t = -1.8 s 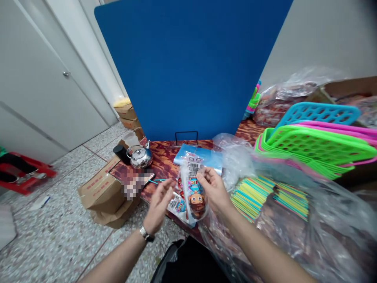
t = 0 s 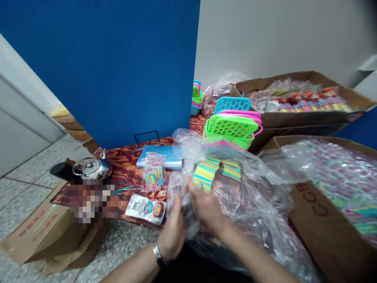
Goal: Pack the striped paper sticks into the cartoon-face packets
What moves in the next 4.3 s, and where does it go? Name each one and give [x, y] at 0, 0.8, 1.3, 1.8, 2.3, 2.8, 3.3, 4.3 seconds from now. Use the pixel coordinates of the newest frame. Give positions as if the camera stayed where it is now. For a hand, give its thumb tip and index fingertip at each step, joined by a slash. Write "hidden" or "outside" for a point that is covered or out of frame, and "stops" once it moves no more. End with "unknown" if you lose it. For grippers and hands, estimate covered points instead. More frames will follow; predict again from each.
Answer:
stack of cartoon-face packets: [188, 211] [187, 202] [180, 209] [178, 209] [180, 207] [234, 198] [261, 213] [261, 214]
left hand: [184, 197]/[198, 195] [183, 189]/[197, 183] unknown
right hand: [187, 200]/[181, 180] [188, 200]/[182, 179] [189, 205]/[184, 180] [192, 195]/[187, 176] [196, 194]/[190, 175] [250, 192]/[247, 176] [267, 215]/[275, 201] [278, 198]/[271, 194]

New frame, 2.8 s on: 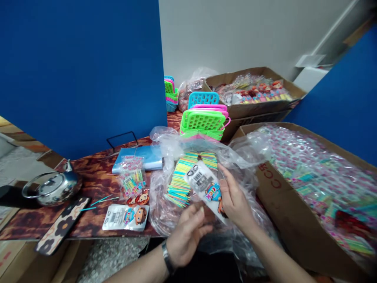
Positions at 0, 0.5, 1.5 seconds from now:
stack of cartoon-face packets: [208, 189] [233, 197] [233, 198]
left hand: [201, 209]/[205, 200] [225, 191]/[219, 179] [229, 212]/[231, 198]
right hand: [220, 182]/[217, 167] [237, 198]/[242, 184] [245, 180]/[240, 178]

